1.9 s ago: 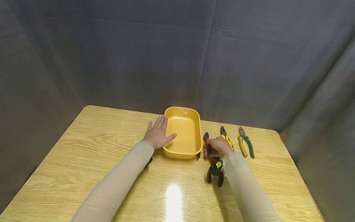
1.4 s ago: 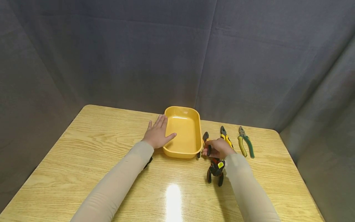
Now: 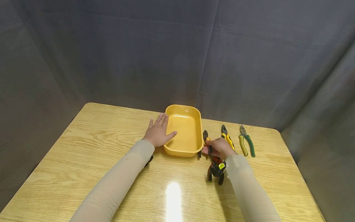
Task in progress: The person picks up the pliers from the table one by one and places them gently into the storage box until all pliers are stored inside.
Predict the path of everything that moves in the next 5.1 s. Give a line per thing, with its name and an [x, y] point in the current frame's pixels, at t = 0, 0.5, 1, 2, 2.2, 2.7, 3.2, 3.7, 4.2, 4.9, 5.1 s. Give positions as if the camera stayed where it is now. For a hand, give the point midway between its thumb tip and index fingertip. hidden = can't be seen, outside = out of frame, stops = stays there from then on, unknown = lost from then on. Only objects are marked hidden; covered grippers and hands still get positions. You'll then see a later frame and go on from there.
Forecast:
orange and black cutting pliers: [205, 141] [206, 141] [206, 139] [211, 135] [212, 134] [211, 131] [209, 130] [207, 127] [202, 125] [196, 125] [195, 125]
right hand: [204, 141] [205, 141] [206, 140] [210, 136] [211, 135] [210, 133] [208, 131] [206, 129] [201, 128] [196, 127] [195, 126]

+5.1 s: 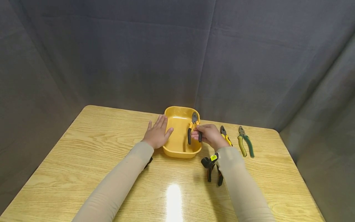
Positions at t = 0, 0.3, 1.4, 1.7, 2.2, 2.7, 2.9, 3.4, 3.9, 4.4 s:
orange and black cutting pliers: [194, 126] [192, 124] [182, 127] [180, 129] [177, 131] [175, 132] [175, 133] stops
right hand: [194, 128] [192, 127] [182, 130] [181, 131] [178, 132] [176, 134] [176, 135] [175, 136] stops

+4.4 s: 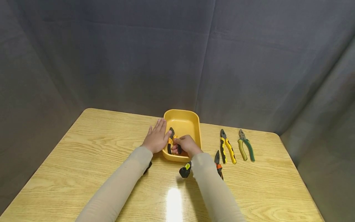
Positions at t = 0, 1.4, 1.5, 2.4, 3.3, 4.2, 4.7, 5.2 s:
right hand: [174, 141] [175, 140] [176, 140] [175, 141] [176, 141] [180, 134] [182, 128] [185, 126]

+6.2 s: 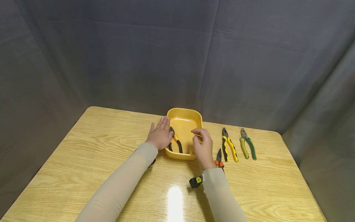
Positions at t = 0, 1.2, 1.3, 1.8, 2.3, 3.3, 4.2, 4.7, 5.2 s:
right hand: [193, 133] [209, 139] [210, 139] [215, 141] [220, 146] [221, 160] [219, 167] stops

